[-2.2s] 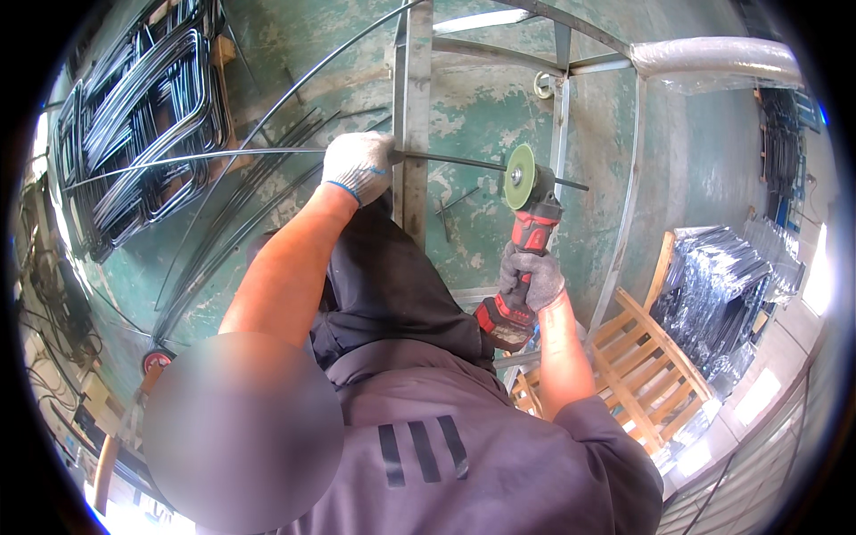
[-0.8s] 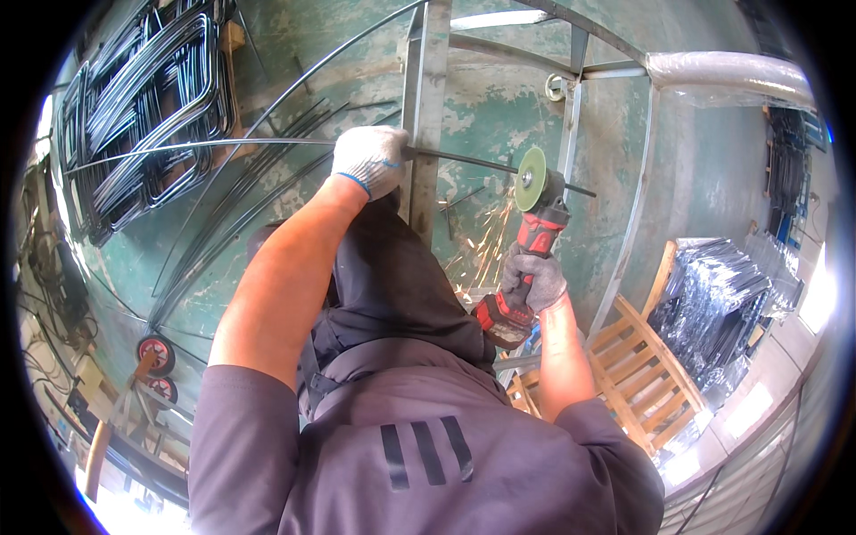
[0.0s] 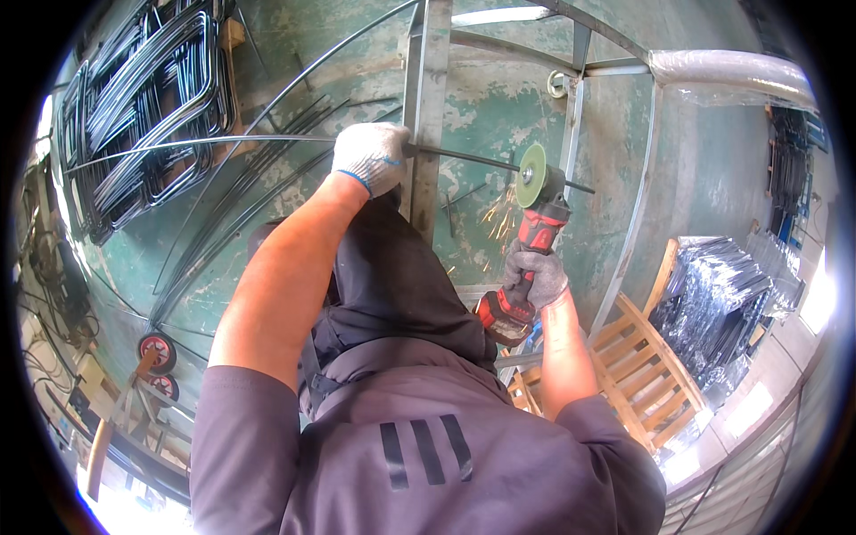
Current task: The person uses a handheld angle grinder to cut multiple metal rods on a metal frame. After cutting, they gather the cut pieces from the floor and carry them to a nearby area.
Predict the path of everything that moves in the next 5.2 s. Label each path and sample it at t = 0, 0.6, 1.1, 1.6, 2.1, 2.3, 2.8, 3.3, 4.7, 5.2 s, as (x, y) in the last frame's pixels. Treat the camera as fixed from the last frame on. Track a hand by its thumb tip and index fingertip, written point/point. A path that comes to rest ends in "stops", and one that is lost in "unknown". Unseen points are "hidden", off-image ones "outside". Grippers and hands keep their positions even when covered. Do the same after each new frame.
red cordless angle grinder: (536, 237) (540, 250) (523, 243) (524, 245) (532, 246) (535, 243) (534, 248) (527, 241) (618, 189) (548, 175)
long thin metal rod: (341, 139) (320, 142) (319, 142) (319, 143) (286, 153) (304, 151) (296, 150) (343, 93) hidden hidden
long thin metal rod: (261, 118) (261, 118) (261, 118) (261, 118) (261, 118) (261, 118) (261, 118) (261, 118) (312, 137) (271, 160)
left hand: (393, 154)/(398, 148) (404, 151)/(392, 150) (401, 152)/(389, 151) (399, 153)/(391, 152) (372, 163)/(370, 163) (396, 159)/(382, 156) (376, 146)/(364, 142) (442, 104)/(432, 100) (282, 151)/(278, 146) (246, 152)/(245, 145)
right hand: (517, 257)/(516, 252) (521, 267)/(520, 263) (507, 258)/(509, 257) (507, 263)/(509, 263) (515, 263)/(514, 258) (517, 259)/(516, 253) (516, 263)/(516, 258) (509, 255)/(511, 249) (591, 192)/(587, 177) (528, 187)/(533, 180)

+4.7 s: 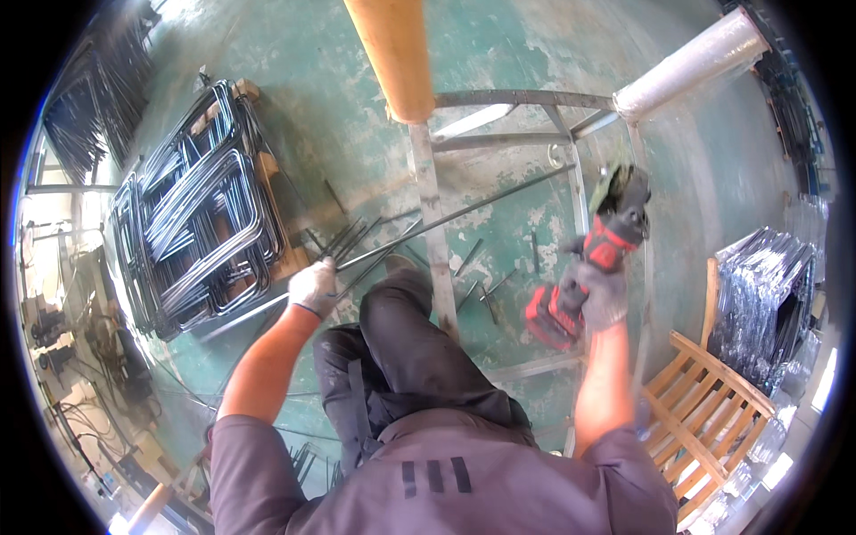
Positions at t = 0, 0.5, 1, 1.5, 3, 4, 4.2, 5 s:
red cordless angle grinder: (602, 254) (551, 255) (561, 263) (598, 278) (550, 321) (558, 308) (557, 305) (561, 312)
long thin metal rod: (350, 263) (321, 283) (370, 280) (377, 274) (375, 267) (375, 248) (385, 251) (382, 251)
left hand: (329, 274)/(326, 270) (300, 277)/(298, 271) (377, 274)/(372, 268) (413, 273)/(411, 268) (428, 262)/(428, 257) (401, 250)/(396, 247) (421, 250)/(415, 250) (424, 249)/(414, 251)
right hand: (576, 265)/(573, 252) (535, 271)/(541, 263) (550, 281)/(559, 271) (570, 288)/(574, 279) (535, 342)/(536, 339) (542, 329)/(543, 321) (542, 327)/(542, 321) (546, 331)/(548, 328)

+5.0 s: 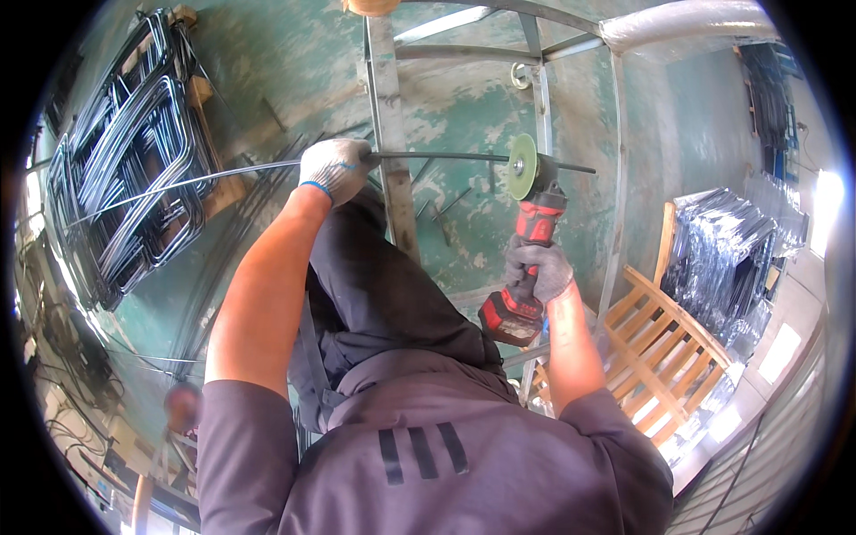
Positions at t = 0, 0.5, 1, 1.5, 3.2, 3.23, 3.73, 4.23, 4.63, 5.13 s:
red cordless angle grinder: (535, 231) (539, 231) (539, 228) (538, 227) (537, 226) (537, 226) (536, 226) (532, 252) (530, 233) (526, 230)
long thin metal rod: (328, 159) (328, 159) (329, 158) (327, 159) (327, 160) (327, 160) (326, 162) (300, 165) stops
left hand: (376, 159)/(364, 162) (375, 159)/(362, 162) (374, 159)/(362, 162) (374, 160)/(361, 163) (375, 162)/(363, 163) (375, 162)/(363, 163) (376, 166)/(364, 164) (363, 162)/(359, 161) (364, 159)/(356, 159) (350, 161)/(348, 161)
right hand: (518, 252)/(520, 249) (524, 253)/(523, 248) (524, 251)/(524, 245) (523, 251)/(523, 246) (524, 246)/(524, 244) (523, 247)/(524, 244) (522, 244)/(520, 236) (519, 271)/(517, 266) (516, 251)/(516, 245) (512, 252)/(512, 245)

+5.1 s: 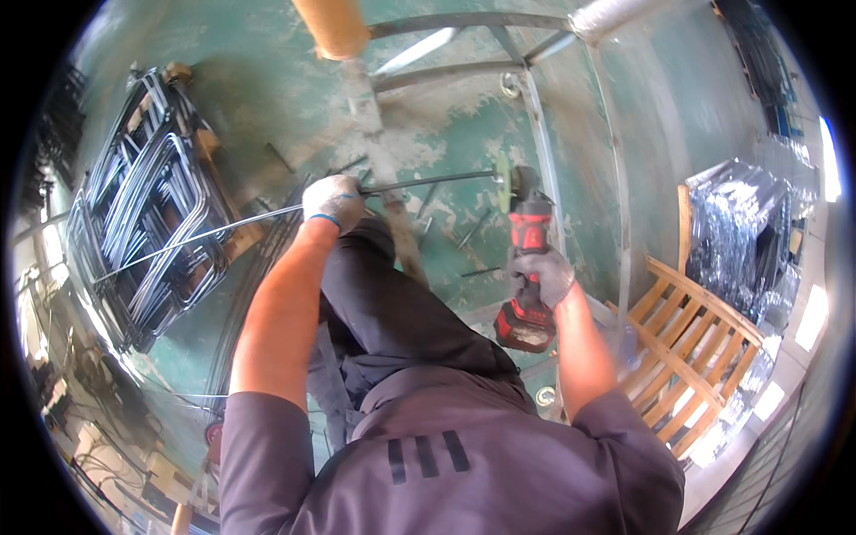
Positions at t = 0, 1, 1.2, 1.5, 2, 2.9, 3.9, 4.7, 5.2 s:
red cordless angle grinder: (528, 241) (575, 290) (580, 356) (530, 455) (484, 504) (413, 527) (527, 522) (611, 474) (636, 398)
long thin metal rod: (305, 206) (251, 187) (273, 147) (240, 204) hidden hidden hidden hidden hidden
wheeled metal frame cart: (506, 227) (506, 227) (506, 227) (506, 227) (506, 227) (506, 227) (545, 468) (566, 465) (598, 441)
left hand: (355, 196)/(355, 196) (317, 168)/(313, 171) (282, 169)/(279, 164) (237, 231)/(234, 225) (258, 348)/(258, 338) (532, 530)/(532, 521) outside outside outside
right hand: (518, 264)/(518, 257) (551, 310)/(550, 293) (564, 363)/(560, 351) (516, 457)/(515, 447) (476, 503)/(477, 496) (413, 526)/(412, 522) (526, 520)/(524, 518) (615, 468)/(614, 468) (637, 395)/(634, 391)

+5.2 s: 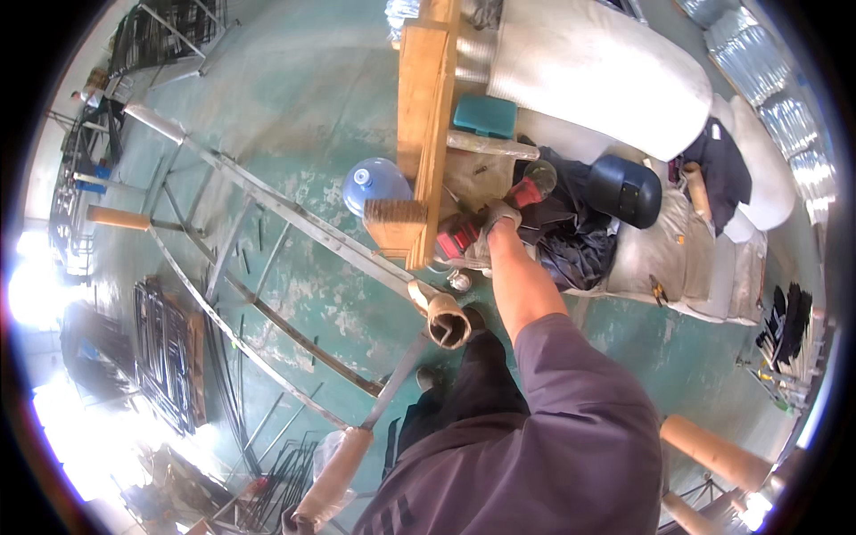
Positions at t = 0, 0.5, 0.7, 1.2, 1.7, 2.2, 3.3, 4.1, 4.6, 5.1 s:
red cordless angle grinder: (506, 206) (489, 196) (515, 196) (515, 196) (515, 196) hidden hidden hidden hidden hidden
wheeled metal frame cart: (261, 267) (262, 276) (272, 300) (261, 316) (242, 350) (195, 408) (306, 221) stops
left hand: (302, 514)/(297, 508) (295, 531)/(295, 528) (297, 529)/(300, 525) (298, 525)/(302, 522) (314, 516)/(305, 514) (276, 484)/(285, 479) (229, 452)/(234, 451) (172, 391)/(175, 393) (199, 363)/(199, 362) (202, 350)/(202, 349)
right hand: (484, 202)/(490, 204) (470, 204)/(470, 207) (472, 207)/(470, 210) (469, 227)/(467, 225) (481, 287)/(486, 281) (341, 448)/(343, 448) (298, 435)/(309, 432) (273, 385)/(277, 389) (328, 370)/(339, 369) (316, 355)/(322, 356)

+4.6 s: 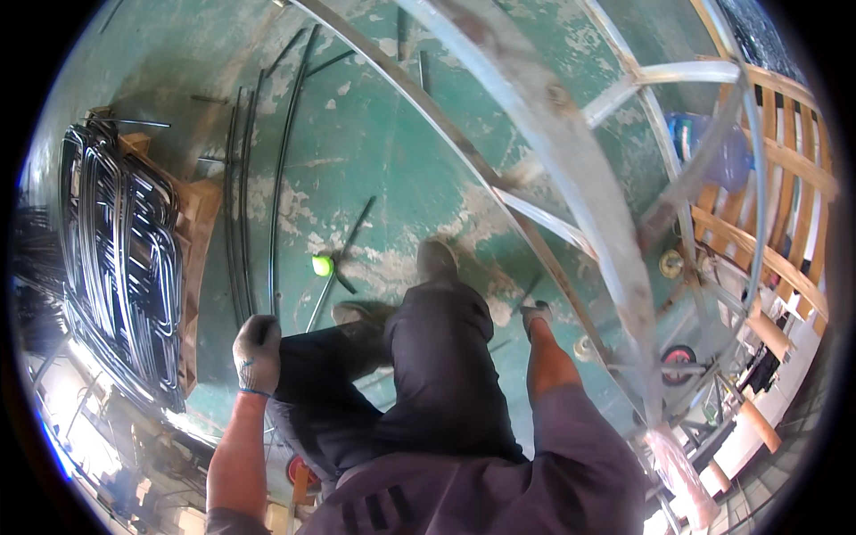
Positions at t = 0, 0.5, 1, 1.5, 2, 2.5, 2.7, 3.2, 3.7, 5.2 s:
short metal rod offcut: (526, 294) (512, 282) (537, 108) (553, 101) (506, 59) (438, 56) (459, 57) (495, 12) outside (326, 64)
short metal rod offcut: (532, 100) (532, 100) (553, 94) (566, 116) hidden hidden hidden hidden hidden hidden
short metal rod offcut: (400, 33) (400, 33) (400, 33) (400, 33) (400, 33) (400, 33) (400, 33) (400, 33) (400, 33) (338, 62)
left hand: (273, 328)/(272, 323) (265, 279)/(266, 276) (254, 261)/(255, 259) (247, 293)/(250, 292) (252, 272)/(253, 270) (251, 268)/(252, 267) (251, 270)/(253, 268) (254, 295)/(257, 296) (253, 283)/(255, 284) (268, 221)/(265, 221)
right hand: (526, 304)/(536, 302) (510, 278)/(515, 278) (533, 86)/(541, 95) (547, 93)/(557, 101) (497, 52)/(514, 62) (430, 70)/(451, 72) (451, 49)/(469, 56) (490, 11)/(503, 12) (480, 12)/(495, 10) (352, 64)/(354, 59)

